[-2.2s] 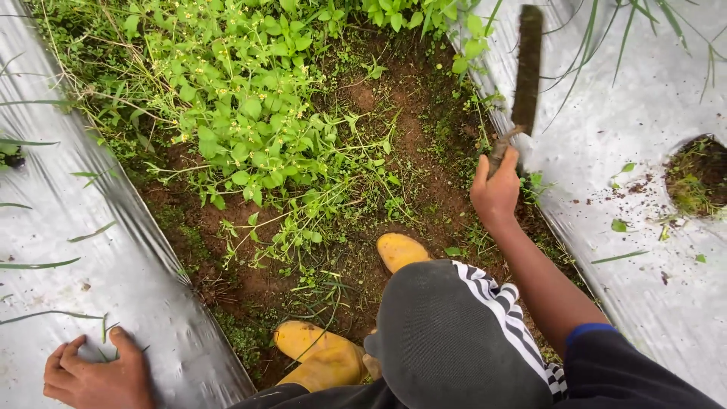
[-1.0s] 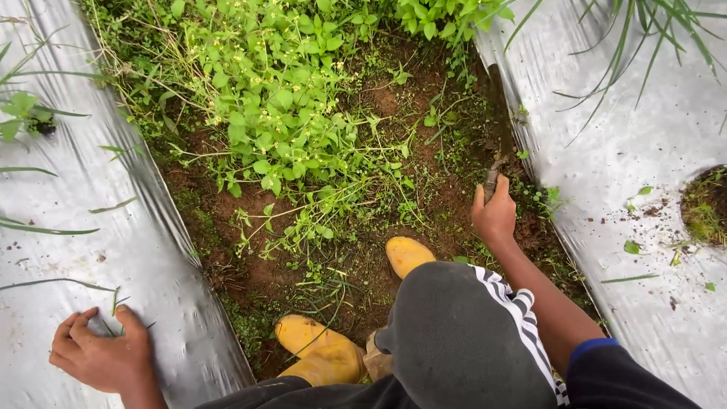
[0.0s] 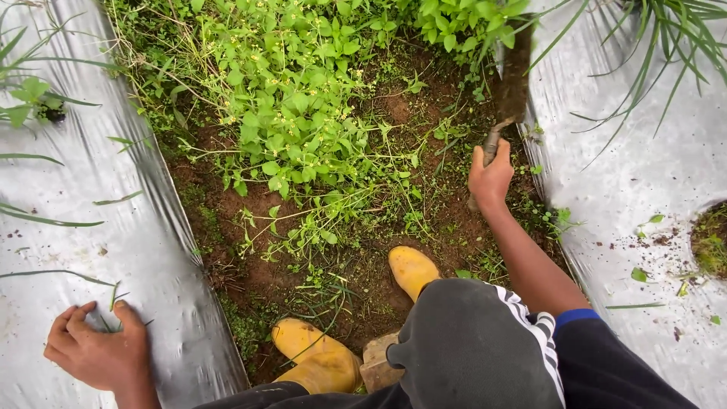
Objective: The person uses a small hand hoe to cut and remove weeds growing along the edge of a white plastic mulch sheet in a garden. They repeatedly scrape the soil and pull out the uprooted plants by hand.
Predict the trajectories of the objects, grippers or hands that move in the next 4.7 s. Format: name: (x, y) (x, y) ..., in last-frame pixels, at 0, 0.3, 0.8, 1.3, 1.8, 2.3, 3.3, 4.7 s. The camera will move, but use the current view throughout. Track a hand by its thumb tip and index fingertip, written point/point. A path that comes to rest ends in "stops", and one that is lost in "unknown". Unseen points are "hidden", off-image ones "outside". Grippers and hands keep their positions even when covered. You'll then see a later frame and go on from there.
small hand hoe with wooden handle: (508, 108) (477, 107) (480, 90) (480, 82) (465, 87) (458, 101) (432, 104) (444, 107)
right hand: (479, 149)/(486, 143) (461, 149)/(464, 146) (461, 137)/(466, 132) (461, 126)/(468, 119) (452, 137)/(461, 126) (448, 149)/(448, 136) (427, 154)/(432, 150) (440, 149)/(443, 142)

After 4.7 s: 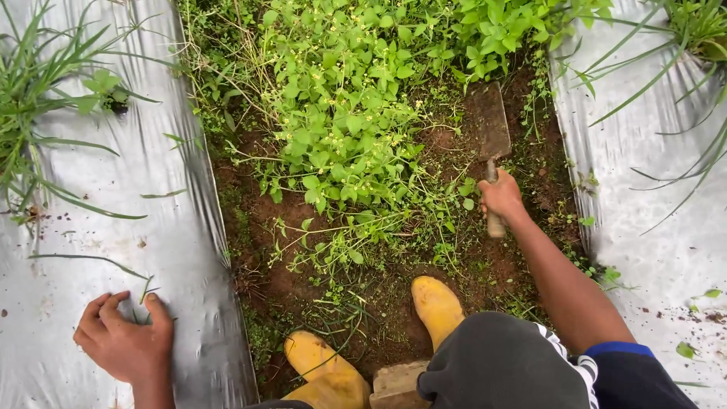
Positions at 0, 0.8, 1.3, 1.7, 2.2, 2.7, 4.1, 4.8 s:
small hand hoe with wooden handle: (493, 145) (471, 134) (426, 170) (430, 189) (456, 183) (451, 192) (450, 198) (452, 189)
left hand: (142, 299)/(125, 296) (142, 299)/(125, 296) (141, 301)/(118, 298) (145, 302)/(125, 301) (147, 294)/(138, 291) (144, 294)/(143, 291) (134, 304)/(136, 298) (138, 306)/(148, 296)
right hand: (483, 187)/(486, 180) (454, 171)/(456, 167) (434, 202)/(428, 191) (444, 221)/(443, 208) (471, 221)/(474, 221) (462, 232)/(464, 235) (454, 239)/(457, 234) (460, 230)/(463, 216)

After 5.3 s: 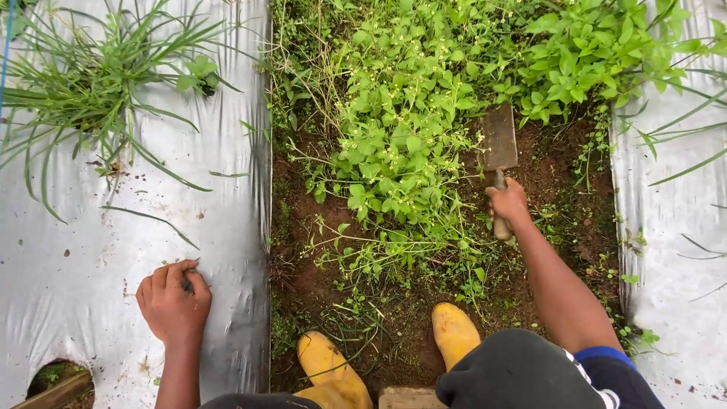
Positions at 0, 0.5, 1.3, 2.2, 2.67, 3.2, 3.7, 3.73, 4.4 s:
small hand hoe with wooden handle: (500, 157) (451, 197) (446, 158) (446, 186) (448, 216) (477, 230) (493, 167) (490, 165) (506, 127)
bunch of leafy green weeds: (403, 170) (403, 170) (403, 170) (402, 172) (402, 190) (414, 218) (403, 216) stops
left hand: (181, 273)/(192, 265) (180, 274)/(192, 266) (182, 275)/(193, 268) (193, 266)/(188, 272) (195, 265)/(190, 270) stops
right hand: (490, 192)/(492, 189) (457, 216)/(452, 203) (453, 169)/(451, 172) (449, 200)/(453, 197) (462, 225)/(457, 226) (498, 245)/(486, 240) (518, 211)/(518, 204) (511, 212)/(513, 203) (509, 185)/(522, 178)

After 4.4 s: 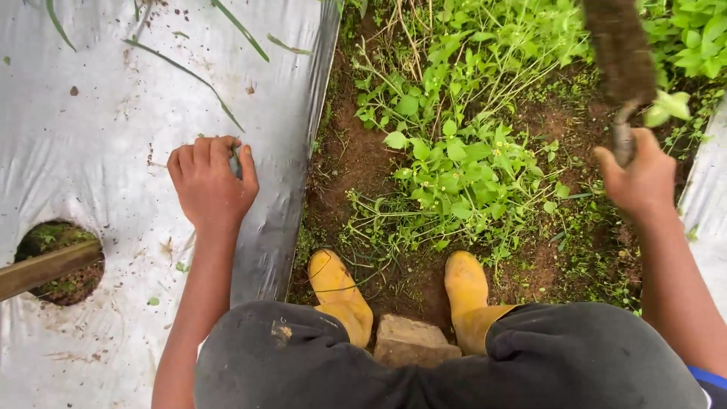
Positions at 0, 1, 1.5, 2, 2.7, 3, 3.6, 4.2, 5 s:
small hand hoe with wooden handle: (625, 85) (521, 216) (533, 277) (593, 233) (411, 100) (377, 150) (396, 154) (412, 160) (420, 169)
bunch of leafy green weeds: (468, 153) (510, 194) (551, 214) (532, 238) stops
right hand: (597, 152)/(613, 148) (540, 234)/(540, 233) (553, 312)/(548, 314) (581, 283)/(595, 282) (418, 145)/(422, 143) (375, 169)/(368, 179) (389, 173)/(382, 183) (403, 177)/(400, 182) (410, 187)/(399, 193)

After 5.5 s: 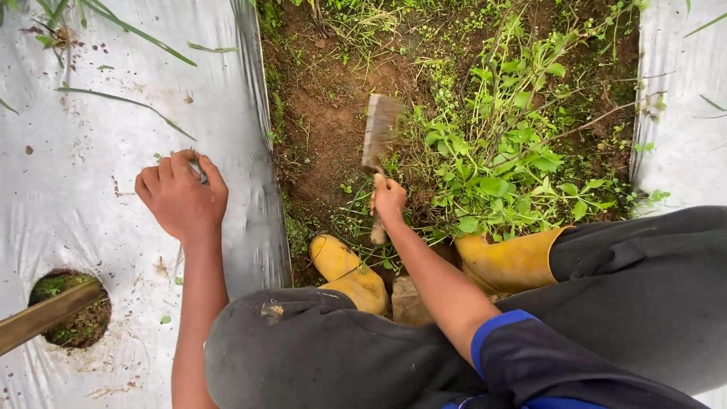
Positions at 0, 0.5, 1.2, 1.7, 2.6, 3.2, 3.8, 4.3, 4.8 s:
small hand hoe with wooden handle: (378, 153) (393, 155) (401, 149) (395, 162) (445, 95) (432, 152) (547, 217) (576, 325) hidden
bunch of leafy green weeds: (502, 153) (502, 153) (502, 153) (505, 153) (500, 173) (501, 136) (561, 148) (583, 274) hidden
right hand: (380, 177)/(374, 187) (389, 178)/(380, 189) (399, 174)/(392, 185) (390, 188)/(385, 197) (465, 99)/(476, 99) (454, 162)/(471, 163) (572, 241)/(580, 252) (589, 355)/(599, 376) unknown

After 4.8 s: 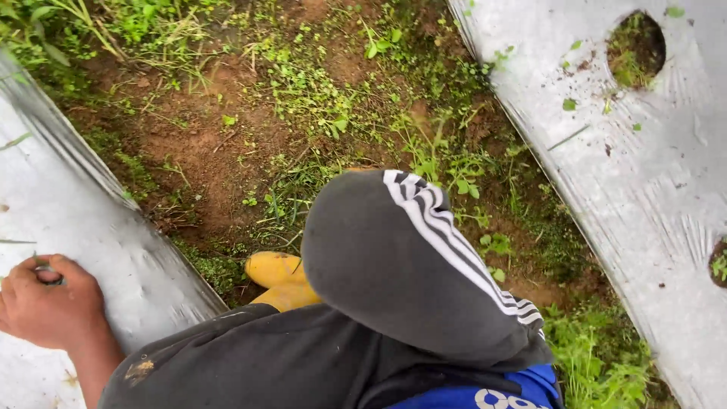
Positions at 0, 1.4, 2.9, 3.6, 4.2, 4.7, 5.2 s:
small hand hoe with wooden handle: hidden (560, 309) (334, 51) (322, 98) (312, 124) (295, 114) (374, 31)
left hand: (46, 258)/(52, 273) (35, 260)/(37, 268) (43, 269)/(51, 275) (45, 266)/(50, 267) (40, 266)/(41, 268) (39, 264)/(36, 265) (43, 266)/(45, 272)

